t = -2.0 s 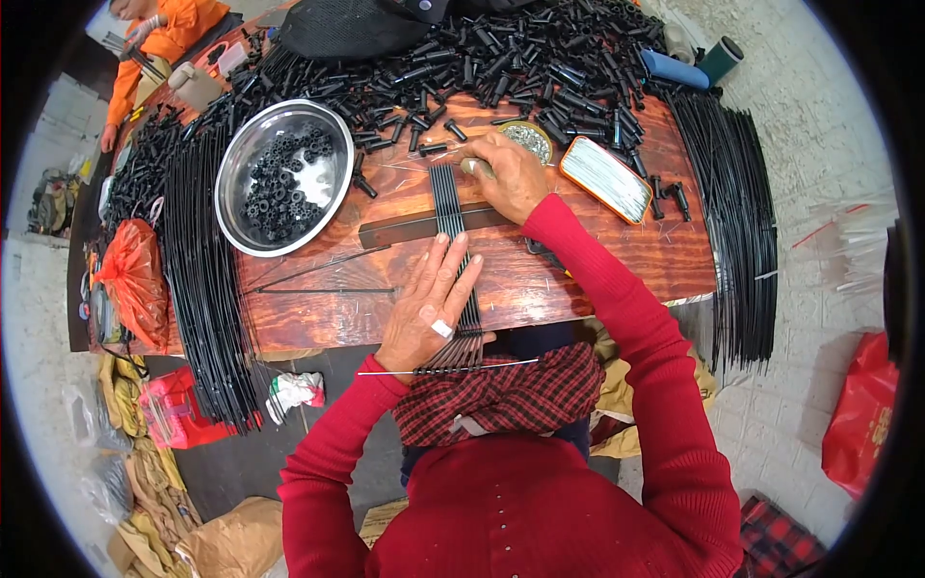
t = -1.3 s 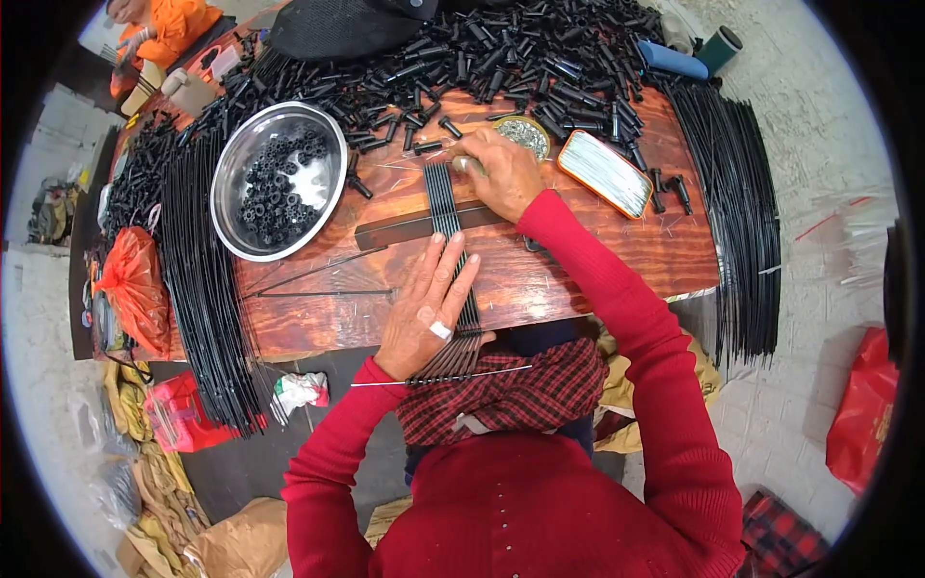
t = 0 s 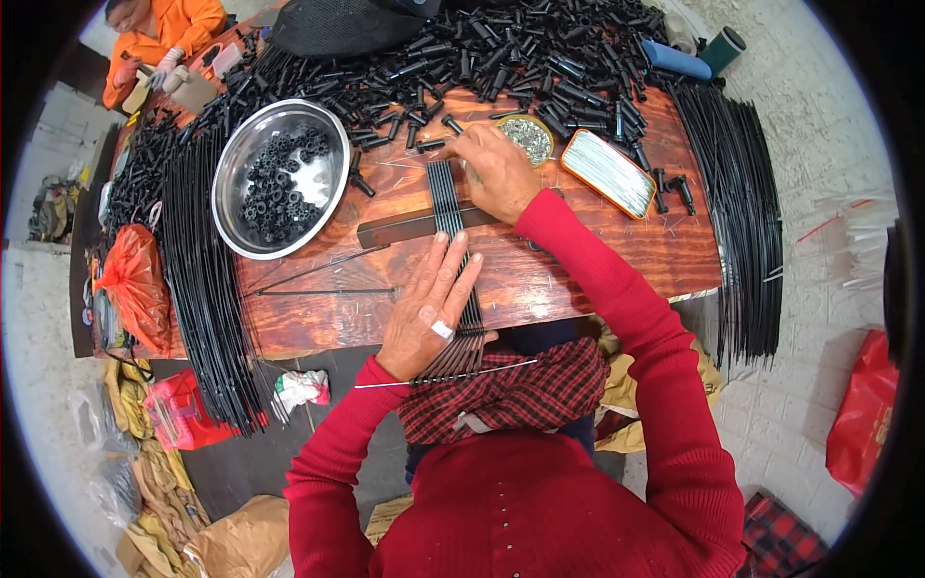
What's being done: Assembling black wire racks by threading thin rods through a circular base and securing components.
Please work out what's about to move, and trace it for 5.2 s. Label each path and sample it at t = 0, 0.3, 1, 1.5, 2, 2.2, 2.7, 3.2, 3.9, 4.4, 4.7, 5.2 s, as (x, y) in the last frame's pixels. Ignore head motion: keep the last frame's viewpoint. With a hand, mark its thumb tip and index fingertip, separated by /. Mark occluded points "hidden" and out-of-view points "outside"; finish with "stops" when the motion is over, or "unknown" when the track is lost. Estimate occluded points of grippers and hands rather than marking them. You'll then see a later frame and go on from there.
bundle of thin black rods: hidden hidden (455, 286) (465, 313) (469, 318) (470, 324) (477, 340) (472, 333) (462, 356) (463, 359) stops
short thin silver wire: hidden hidden hidden hidden hidden hidden hidden hidden hidden hidden (618, 129) (462, 142)
right hand: (467, 161)/(450, 152) (467, 158)/(445, 150) (491, 383)/(446, 326) (478, 389)/(457, 371) (481, 395)/(463, 375) (482, 400)/(463, 377) (499, 407)/(470, 397) (540, 160)/(533, 152) (576, 146)/(569, 138) (591, 153)/(587, 146) (601, 160)/(599, 157) (477, 161)/(477, 151)

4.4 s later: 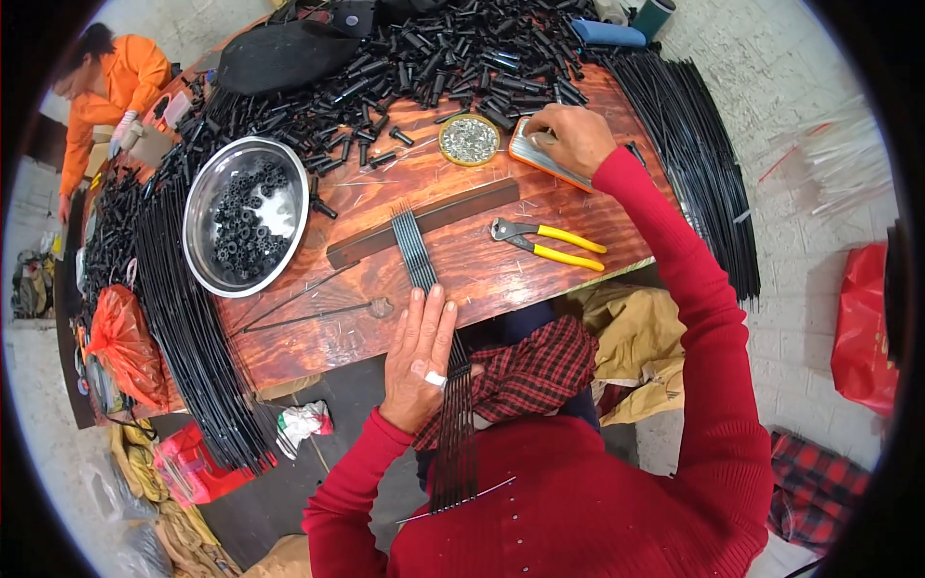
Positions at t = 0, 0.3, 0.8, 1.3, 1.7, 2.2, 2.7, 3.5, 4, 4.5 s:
short thin silver wire: hidden (562, 110) (413, 150) (367, 177) (366, 179) (370, 183) (392, 155) (404, 202) stops
right hand: (539, 138)/(534, 133) (550, 144)/(548, 141) (431, 166)/(429, 157) (375, 178)/(377, 167) (374, 171)/(375, 159) (380, 180)/(383, 167) (398, 157)/(391, 146) (438, 189)/(421, 188) stops

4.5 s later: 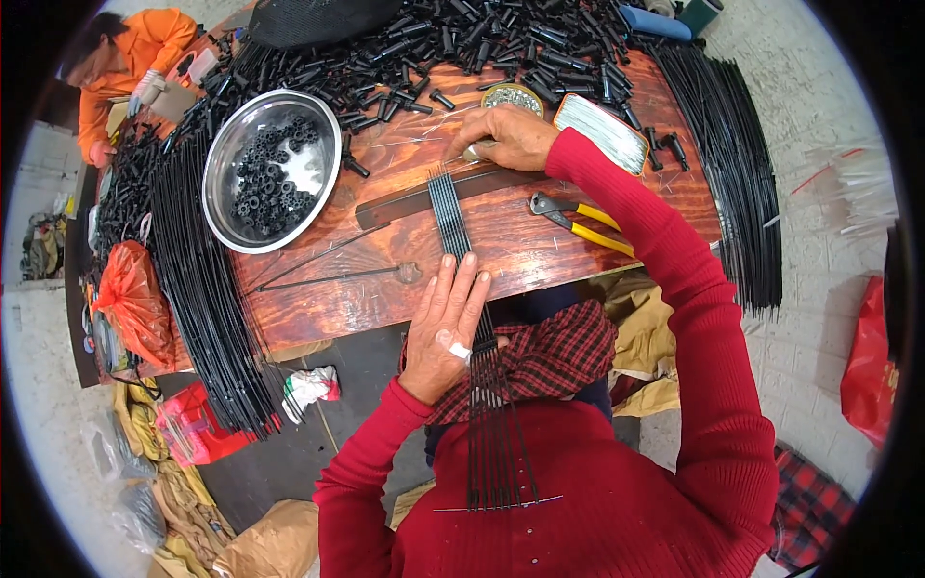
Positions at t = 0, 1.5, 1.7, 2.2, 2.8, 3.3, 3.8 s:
bundle of thin black rods: hidden hidden hidden (483, 345) (474, 333) (476, 334) (476, 324)
right hand: (469, 156)/(450, 155) (458, 153)/(442, 147) (468, 152)/(454, 147) (483, 419)/(438, 420) outside outside unknown

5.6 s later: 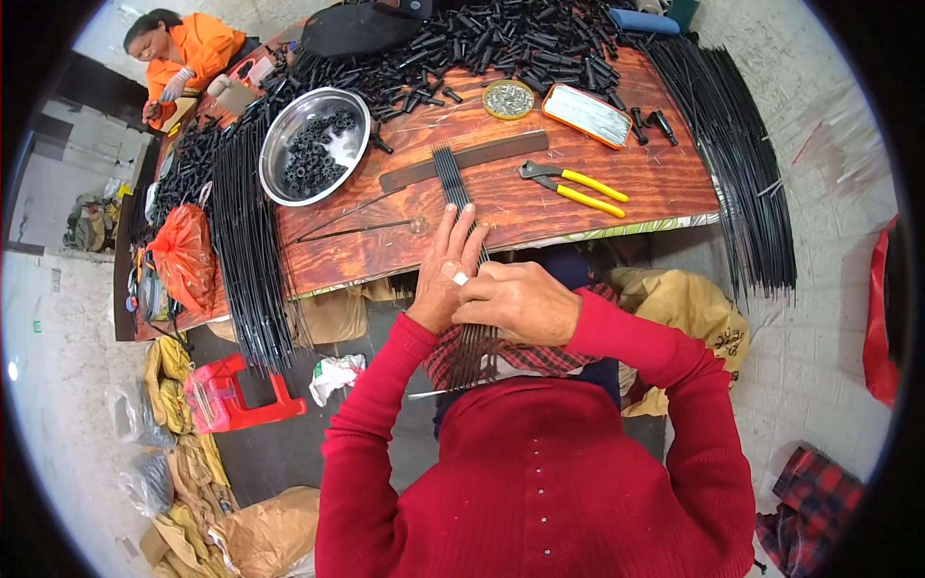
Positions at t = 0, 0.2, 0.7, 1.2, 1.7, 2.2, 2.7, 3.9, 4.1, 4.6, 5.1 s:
bundle of thin black rods: (471, 272) (468, 260) (469, 238) (520, 167) (546, 261) (545, 259) (520, 302) (562, 359) (566, 334) (501, 269) (492, 230)
left hand: (482, 264)/(484, 225) (480, 267)/(484, 225) (446, 204)/(477, 165) (434, 170)/(458, 151) (506, 347)/(537, 352) (526, 353)/(536, 342) (477, 367)/(483, 362) (485, 371)/(502, 357) (488, 402)/(517, 374) (388, 268)/(410, 255) (496, 191)/(513, 178)
right hand: (488, 327)/(457, 311) (482, 314)/(462, 298) (467, 304)/(468, 285) (509, 192)/(504, 186) (542, 103)/(540, 116) (559, 89)/(563, 105) (595, 256)/(595, 245) (528, 366)/(540, 376) (523, 329)/(536, 340) (419, 155)/(413, 174) (492, 251)/(478, 248)

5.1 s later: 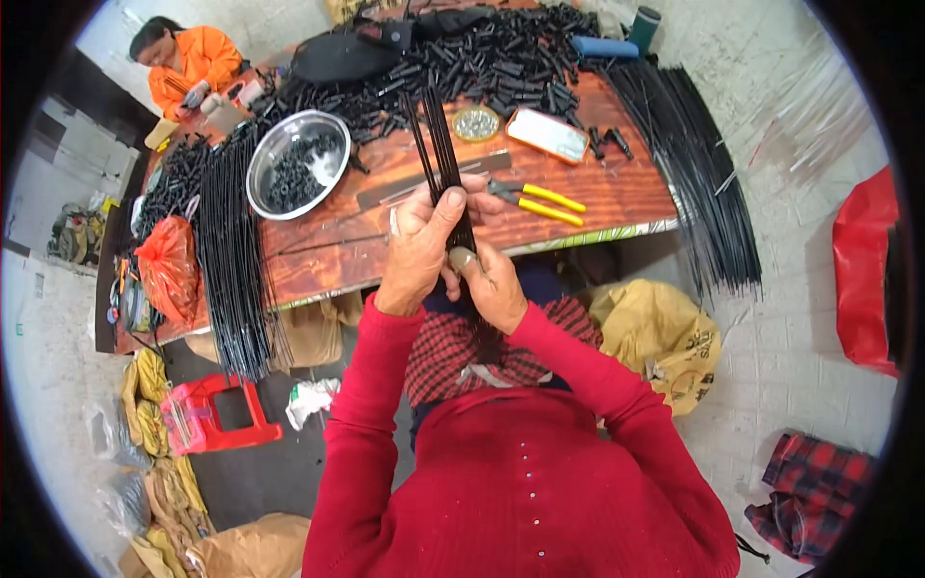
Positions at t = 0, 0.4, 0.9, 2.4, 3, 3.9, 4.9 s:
bundle of thin black rods: (457, 231) (460, 224) (473, 231) (527, 403) (524, 400) stops
left hand: (459, 192)/(475, 184) (464, 181)/(478, 176) (482, 187)/(497, 179) (505, 248)/(527, 257) (464, 233)/(495, 223) (475, 237)/(480, 223) (460, 245)/(469, 238)
right hand: (458, 253)/(446, 253) (519, 172)/(507, 163) (450, 143)/(446, 151) (504, 287)/(489, 289) (489, 284)/(477, 286) (502, 268)/(486, 272) (482, 283)/(477, 283)

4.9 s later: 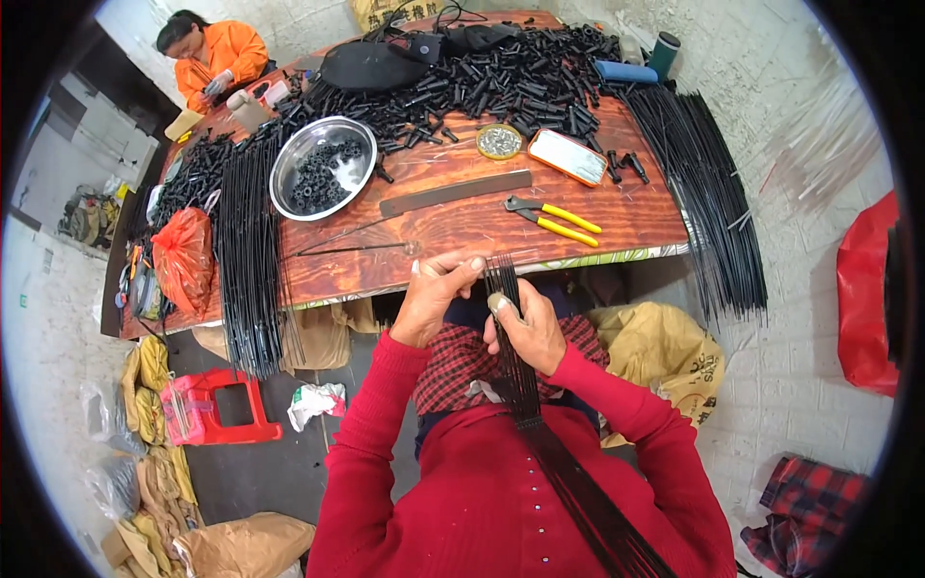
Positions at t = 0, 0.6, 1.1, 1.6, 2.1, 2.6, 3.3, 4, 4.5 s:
bundle of thin black rods: (528, 416) (528, 403) (534, 383) (541, 380) (541, 380) (542, 379) (546, 376) (554, 381) (546, 408)
black plastic flanged tube: hidden hidden hidden hidden hidden hidden hidden (460, 116) (453, 260)
black plastic flanged tube: (449, 134) (449, 134) (449, 134) (449, 134) (449, 134) (449, 134) (466, 133) (482, 131) (479, 251)
left hand: (479, 260)/(488, 254) (419, 158)/(419, 144) (442, 123)/(450, 118) (465, 134)/(469, 123) (447, 127)/(460, 118) (451, 121)/(464, 116) (486, 111)/(479, 106) (476, 130)/(475, 128) (470, 238)/(481, 239)
right hand: (498, 299)/(494, 298) (501, 291)/(499, 292) (500, 280)/(496, 279) (504, 280)/(499, 279) (503, 281)/(499, 281) (499, 280)/(494, 281) (501, 283)/(498, 280) (517, 279)/(509, 282) (530, 294)/(515, 301)

